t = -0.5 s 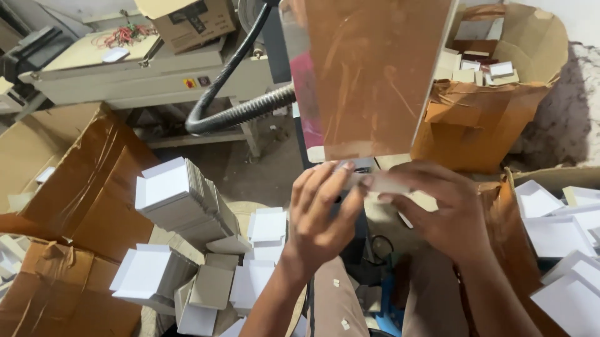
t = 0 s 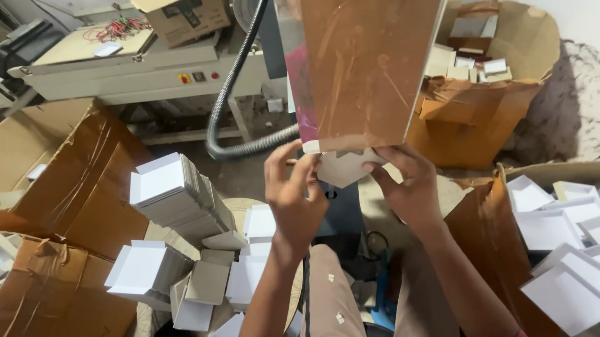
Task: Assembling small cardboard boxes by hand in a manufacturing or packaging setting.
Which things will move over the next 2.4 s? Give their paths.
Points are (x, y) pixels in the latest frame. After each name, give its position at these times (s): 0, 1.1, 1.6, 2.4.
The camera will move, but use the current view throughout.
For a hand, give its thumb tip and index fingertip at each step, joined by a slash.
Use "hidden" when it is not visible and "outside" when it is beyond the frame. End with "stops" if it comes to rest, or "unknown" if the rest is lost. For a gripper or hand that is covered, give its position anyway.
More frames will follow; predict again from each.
small white cardboard box tray: (343, 167) (354, 189) (386, 242) hidden
flat white cardboard box blank: (247, 281) (247, 281) (247, 281) (258, 268)
left hand: (313, 164)/(317, 149) (334, 218)/(306, 157) (357, 302)/(325, 197) (267, 279)/(266, 276)
right hand: (369, 168)/(375, 147) (388, 212)/(377, 203) (415, 292)/(417, 227) (454, 261)/(466, 234)

